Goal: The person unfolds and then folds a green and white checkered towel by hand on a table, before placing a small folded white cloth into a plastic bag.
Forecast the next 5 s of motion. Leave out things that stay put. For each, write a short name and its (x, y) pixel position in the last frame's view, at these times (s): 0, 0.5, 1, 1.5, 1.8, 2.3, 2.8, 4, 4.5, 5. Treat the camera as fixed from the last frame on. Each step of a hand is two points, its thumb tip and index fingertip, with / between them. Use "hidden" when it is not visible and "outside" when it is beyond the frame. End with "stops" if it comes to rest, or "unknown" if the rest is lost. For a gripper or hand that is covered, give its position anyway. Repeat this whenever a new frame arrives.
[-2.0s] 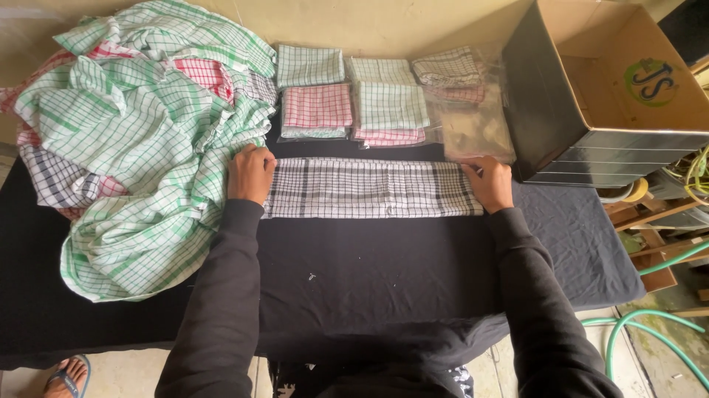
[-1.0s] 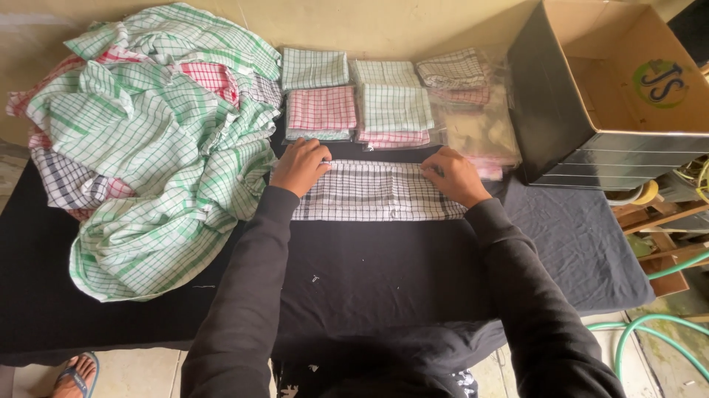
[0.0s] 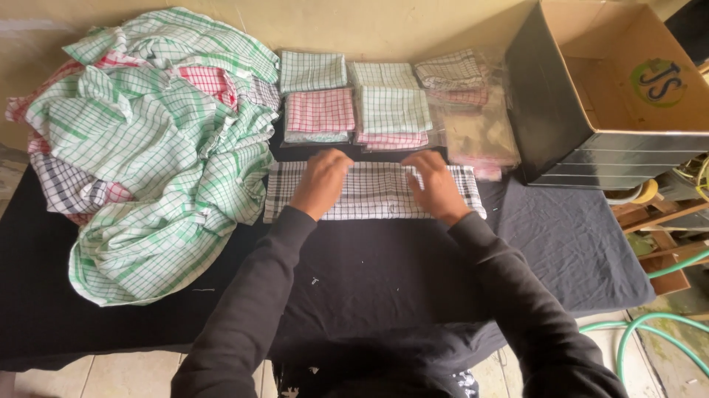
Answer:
black and white checkered towel: (374, 191) (375, 192) (373, 193) (380, 192) (387, 192) (397, 192) (418, 184) (422, 192) stops
left hand: (344, 169)/(350, 164) (339, 194)/(335, 165) (306, 183)/(296, 158) (296, 171)/(288, 160) (310, 153)/(306, 134) (398, 130)/(398, 121) (397, 220)/(397, 182) (376, 217)/(382, 207) (382, 221)/(385, 213) (387, 186)/(399, 184)
right hand: (409, 174)/(402, 166) (420, 197)/(418, 169) (442, 189)/(443, 171) (351, 167)/(345, 158) (345, 169)/(337, 162) (388, 166)/(383, 166) (435, 162)/(438, 163) (454, 178)/(466, 174) (459, 186)/(469, 185) (456, 175)/(451, 167)

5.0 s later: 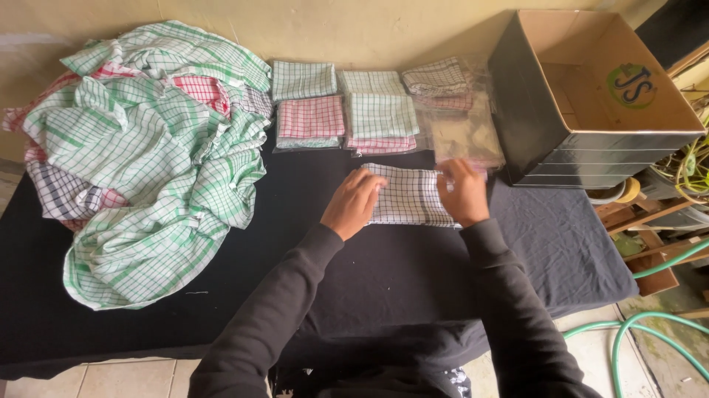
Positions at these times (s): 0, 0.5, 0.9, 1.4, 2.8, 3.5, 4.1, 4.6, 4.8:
black and white checkered towel: (409, 197) (402, 198) (404, 197) (404, 199) (431, 197) (406, 197) (406, 198) stops
left hand: (375, 188)/(386, 185) (394, 211)/(383, 177) (380, 190)/(373, 167) (381, 177)/(370, 169) (411, 218)/(414, 198) (390, 223)/(399, 218) (395, 232)/(417, 215) (408, 250)/(408, 233) (409, 253)/(419, 230)
right hand: (442, 176)/(436, 169) (414, 203)/(419, 174) (426, 202)/(435, 175) (398, 167)/(391, 148) (427, 191)/(424, 183) (418, 201)/(413, 186) (423, 203)/(427, 181) (384, 208)/(375, 190) (390, 196)/(378, 178)

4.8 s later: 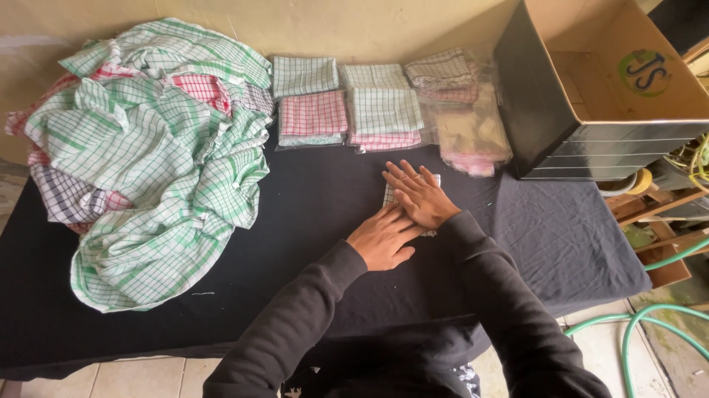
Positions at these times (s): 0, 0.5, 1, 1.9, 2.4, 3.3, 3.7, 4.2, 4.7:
black and white checkered towel: (412, 200) (413, 202) (395, 192) (396, 191) (383, 197) stops
clear plastic bag: hidden hidden hidden (474, 134) (473, 135) (494, 98) (407, 177) (386, 172) (377, 165)
left hand: (417, 251)/(427, 226) (397, 178)/(407, 157) (375, 169)/(369, 166) (408, 199)/(407, 170) (383, 170)/(382, 155) (371, 163)/(371, 150) (374, 156)/(343, 137) (362, 154)/(356, 151) (371, 160)/(359, 156)
right hand: (396, 192)/(384, 174) (466, 154)/(443, 151) (456, 160)/(444, 159) (462, 165)/(470, 147) (455, 161)/(468, 145) (472, 161)/(509, 122) (428, 164)/(427, 153) (420, 169)/(418, 174) (423, 171)/(413, 154)

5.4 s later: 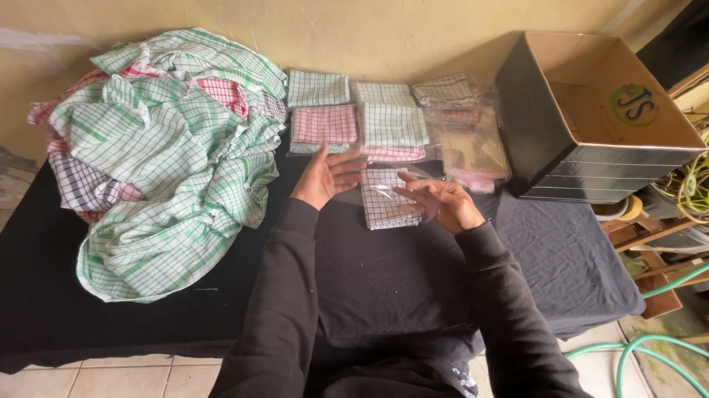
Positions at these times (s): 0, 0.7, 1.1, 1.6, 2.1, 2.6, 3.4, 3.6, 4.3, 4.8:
clear plastic bag: (382, 188) (375, 190) (372, 184) (358, 181) (351, 176) (364, 165) (327, 151) stops
left hand: (322, 140)/(359, 153) (358, 162)/(353, 168) (352, 157)/(351, 157) (327, 149)/(330, 129) (335, 150)/(326, 126) (359, 152)/(348, 133) (334, 140)/(307, 122) (338, 143)/(301, 119) (344, 148)/(301, 117) (339, 146)/(299, 116)
right hand: (429, 186)/(407, 185) (424, 183)/(400, 175) (429, 171)/(407, 149) (363, 208)/(342, 192) (386, 197)/(368, 166) (376, 186)/(390, 153) (414, 176)/(414, 162) (402, 187)/(415, 189) (386, 198)/(411, 190) (387, 191)/(397, 179)

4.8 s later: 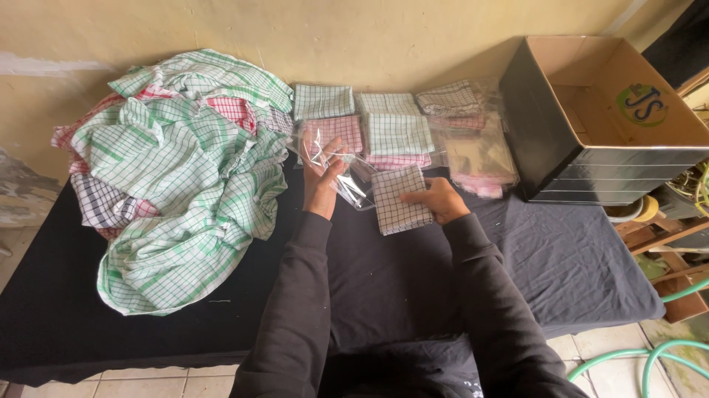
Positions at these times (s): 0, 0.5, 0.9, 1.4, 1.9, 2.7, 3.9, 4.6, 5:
black and white checkered towel: (402, 200) (413, 197) (406, 195) (395, 203) (393, 204) (401, 198) (384, 178) (383, 169) (381, 165)
clear plastic bag: (336, 164) (330, 162) (338, 164) (344, 149) (347, 143) (360, 138) (365, 169) stops
left hand: (344, 158)/(305, 131) (334, 155)/(295, 135) (352, 171)/(338, 137) (364, 178)/(361, 140) (365, 174)/(375, 154) (387, 182)/(388, 156) (367, 165)/(370, 155) (387, 193)/(381, 162) (382, 191)/(372, 158)
right hand: (394, 200)/(403, 188) (417, 177)/(411, 180) (421, 169)/(413, 171) (409, 169)/(408, 170) (400, 178)/(398, 181) (402, 171)/(402, 180) (402, 184)/(414, 171) (404, 179)/(416, 172) (398, 182)/(400, 181)

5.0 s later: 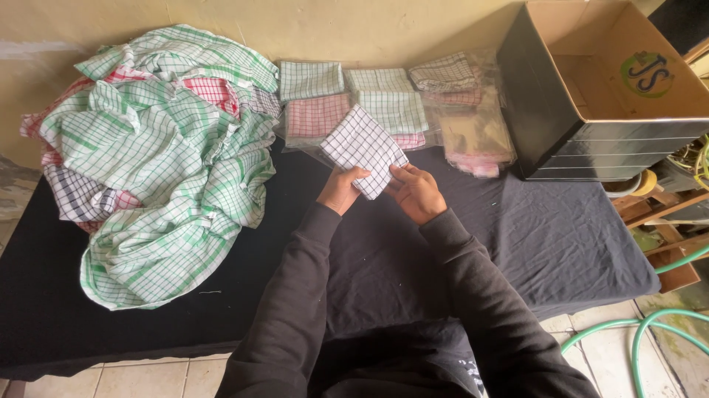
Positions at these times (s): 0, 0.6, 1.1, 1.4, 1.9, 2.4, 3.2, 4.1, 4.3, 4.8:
black and white checkered towel: (364, 150) (368, 153) (371, 158) (374, 159) (366, 158) (355, 156) (375, 142) (388, 145) (386, 146) (374, 169)
clear plastic bag: (354, 147) (355, 150) (359, 154) (362, 155) (368, 160) (363, 166) (384, 152) (392, 152) (392, 153) (382, 171)
left hand: (374, 174)/(362, 139) (386, 187)/(378, 150) (399, 182)/(389, 160) (406, 188)/(393, 155) (323, 136)/(350, 130) (321, 137)/(357, 123) (350, 135)/(361, 131) (373, 153)/(359, 128) (321, 135)/(349, 136) (352, 161)/(351, 155)
right hand: (389, 164)/(392, 163) (395, 155)/(382, 163) (400, 162)/(390, 169) (399, 158)/(388, 160) (385, 175)/(376, 170) (367, 181)/(348, 169) (392, 165)/(392, 140) (401, 152)/(402, 138) (403, 150)/(401, 138) (398, 161)/(390, 161)

